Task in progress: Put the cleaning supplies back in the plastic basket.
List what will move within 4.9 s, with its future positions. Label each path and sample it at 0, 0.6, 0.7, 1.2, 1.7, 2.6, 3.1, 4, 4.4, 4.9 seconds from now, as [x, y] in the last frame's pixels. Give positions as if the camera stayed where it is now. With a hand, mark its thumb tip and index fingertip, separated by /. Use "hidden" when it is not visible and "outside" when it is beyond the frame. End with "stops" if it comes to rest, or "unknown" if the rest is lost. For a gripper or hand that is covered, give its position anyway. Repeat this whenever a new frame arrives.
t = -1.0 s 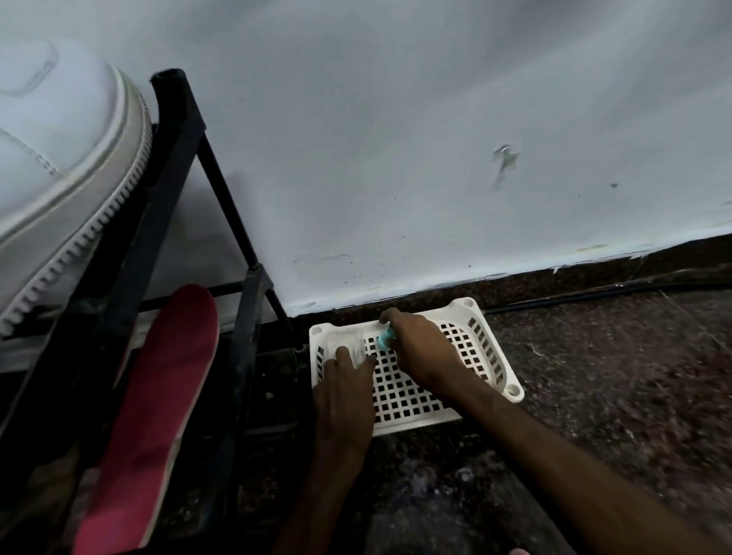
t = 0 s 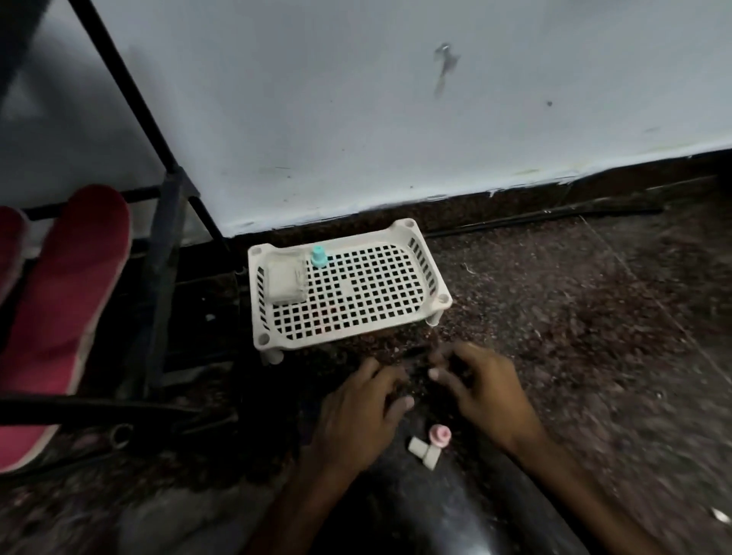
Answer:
small pink-capped bottle: [440, 436] [445, 414] [444, 386] [329, 266] [312, 267] [325, 250] hidden hidden hidden [330, 249]
small cream bottle: [424, 452] [417, 428] [401, 401] [305, 318] [297, 312] [304, 302] [305, 306] [307, 303] stops
left hand: [415, 396]/[407, 375] [430, 446]/[417, 419] [414, 422]/[401, 399] [320, 329]/[304, 310] [312, 322]/[297, 305] [316, 311]/[303, 294] [317, 318]/[304, 301] [318, 313]/[307, 296] [317, 310]/[307, 293] [317, 307]/[308, 291]
right hand: [433, 373]/[435, 367] [436, 422]/[431, 405] [438, 390]/[438, 371] [328, 264]/[329, 257] [312, 259]/[317, 262] [328, 252]/[328, 238] [312, 258]/[308, 233] [327, 251]/[318, 239] [329, 254]/[315, 236] [339, 258]/[326, 222]

